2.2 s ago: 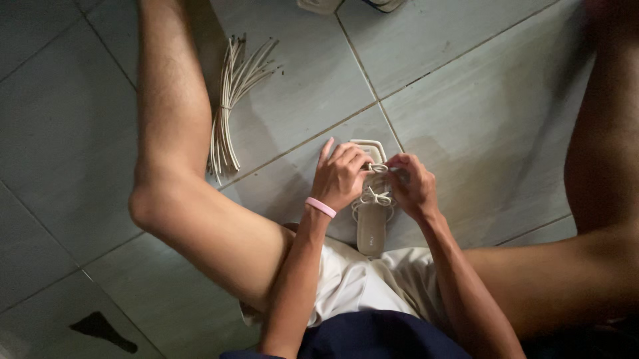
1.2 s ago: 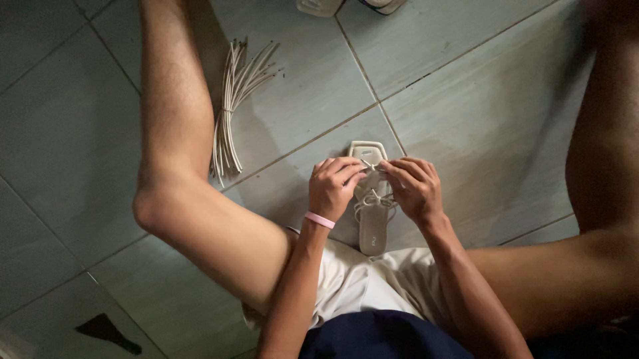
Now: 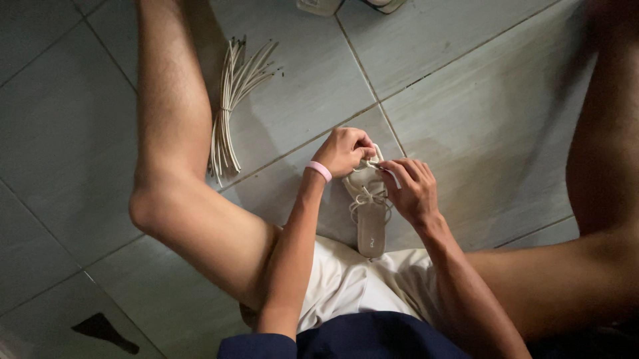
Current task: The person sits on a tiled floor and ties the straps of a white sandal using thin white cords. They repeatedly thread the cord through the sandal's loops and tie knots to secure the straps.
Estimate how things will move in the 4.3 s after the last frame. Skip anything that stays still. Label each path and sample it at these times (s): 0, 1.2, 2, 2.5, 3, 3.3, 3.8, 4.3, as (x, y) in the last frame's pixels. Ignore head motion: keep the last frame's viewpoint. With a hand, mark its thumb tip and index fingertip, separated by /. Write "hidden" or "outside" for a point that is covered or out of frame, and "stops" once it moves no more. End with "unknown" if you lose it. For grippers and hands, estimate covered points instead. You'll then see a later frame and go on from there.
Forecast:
white sandal with bows: (369, 199) (379, 198) (556, 104) stops
white sandal with thin straps: hidden hidden hidden hidden hidden outside outside (378, 113)
left hand: (370, 149)/(370, 149) (364, 202)/(349, 170) (439, 35)/outside (397, 119)/(388, 94) outside (558, 41)/(524, 9) (415, 70)/(414, 41) (315, 122)/(294, 100)
right hand: (381, 172)/(383, 164) (518, 238)/(526, 219) (440, 205)/(445, 176) outside outside outside outside (566, 97)/outside

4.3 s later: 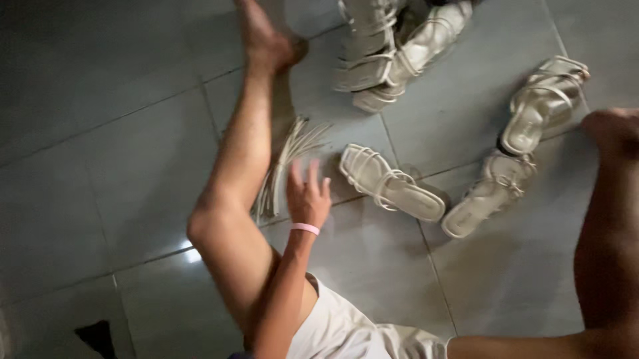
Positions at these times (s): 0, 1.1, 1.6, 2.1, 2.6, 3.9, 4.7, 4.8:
white sandal with thin straps: (391, 183) (391, 183) (391, 183) (391, 183) (391, 183) (391, 183) (391, 183) (381, 203)
bundle of white cords: (282, 164) (317, 159) (327, 164) (339, 200) (312, 177) (301, 173) stops
single white cord: hidden hidden hidden hidden (356, 240) hidden (395, 219) (381, 215)
left hand: (325, 181)/(313, 160) (317, 177)/(313, 164) (335, 161)/(321, 160) (348, 206)/(345, 201) (315, 166)/(320, 169) (333, 46)/(271, 30) (389, 215)/(386, 215) (383, 217)/(380, 218)
right hand: (505, 184)/(554, 157) (387, 247)/(383, 226) (386, 234)/(385, 220) (357, 226)/(353, 214) (377, 269)/(376, 268) unknown

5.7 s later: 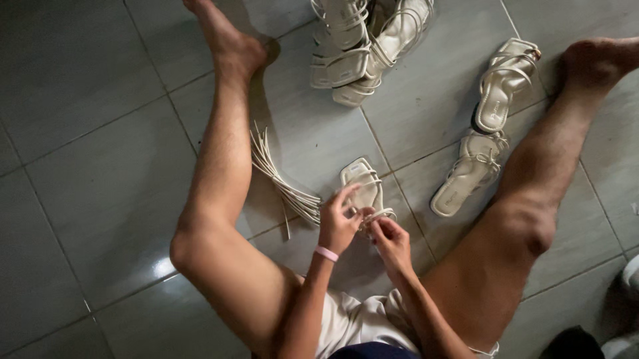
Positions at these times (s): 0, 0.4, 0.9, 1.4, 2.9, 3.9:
single white cord: (367, 217) (366, 199) (370, 199) (375, 191) (389, 185) (383, 189)
left hand: (364, 211)/(360, 193) (373, 215)/(371, 208) (373, 214)/(371, 204) (375, 216)/(378, 208) (377, 217)/(374, 207) (375, 214)/(373, 210)
right hand: (373, 224)/(368, 223) (379, 225)/(378, 221) (385, 233)/(382, 222) (380, 222)/(383, 213) (383, 210)/(378, 204) (381, 209)/(376, 205)

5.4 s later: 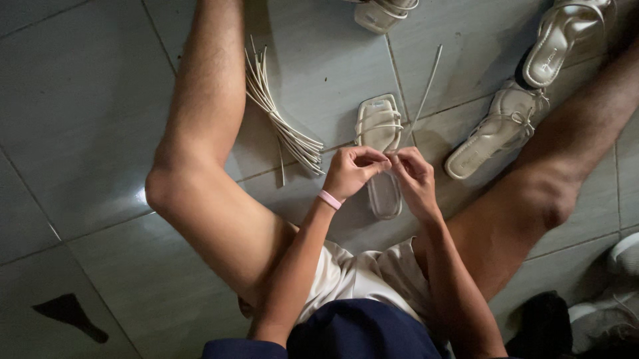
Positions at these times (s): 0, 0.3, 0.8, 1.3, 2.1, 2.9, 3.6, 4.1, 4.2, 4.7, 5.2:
single white cord: (407, 135) (393, 136) (388, 155) (393, 167) (396, 167) (396, 189) (387, 176) (386, 176) (386, 177) (384, 170) (390, 169)
right hand: (394, 161)/(389, 158) (391, 162)/(386, 158) (395, 161)/(390, 159) (404, 209)/(405, 196) (441, 160)/(410, 160) (401, 234)/(394, 225) (380, 199)/(381, 197) (379, 199)/(377, 194) (379, 199)/(377, 194) (377, 194)/(375, 188) (382, 184)/(378, 176)

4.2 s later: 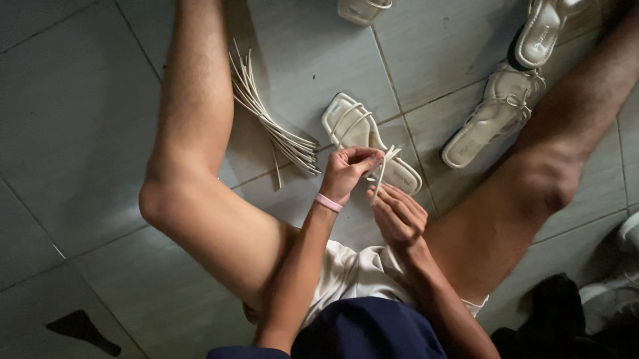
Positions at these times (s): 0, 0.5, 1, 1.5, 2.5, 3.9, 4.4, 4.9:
right hand: (376, 196)/(373, 191) (374, 190)/(371, 184) (378, 180)/(373, 171) (386, 186)/(380, 174) (374, 183)/(370, 175) (388, 174)/(389, 170) (417, 193)/(417, 189) (390, 181)/(387, 175)

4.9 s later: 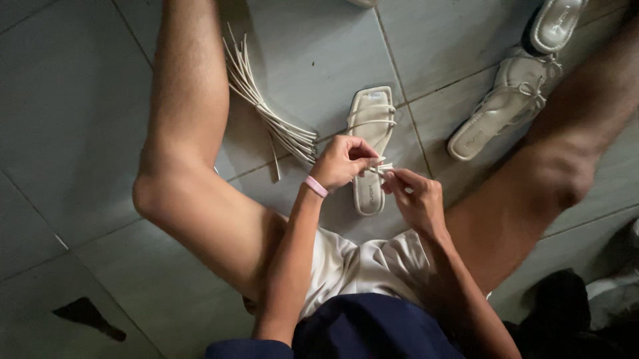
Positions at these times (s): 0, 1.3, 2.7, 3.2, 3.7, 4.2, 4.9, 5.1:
white sandal with thin straps: (369, 150) (366, 158) (356, 143) (361, 146) (359, 149) (371, 158) stops
single white cord: (378, 170) (368, 163) (379, 159) (371, 167) (365, 165) (378, 171) stops
left hand: (380, 162)/(378, 160) (365, 158)/(364, 156) (368, 154)/(367, 152) (369, 155)/(370, 154) (348, 146)/(347, 145) (372, 169)/(374, 155) (373, 162)/(373, 159) (372, 163)/(371, 159)
right hand: (391, 178)/(388, 172) (375, 168)/(375, 159) (378, 167)/(380, 164) (376, 171)/(374, 168) (377, 175)/(381, 174) (385, 178)/(387, 173) (378, 169)/(381, 158) (377, 169)/(380, 160)

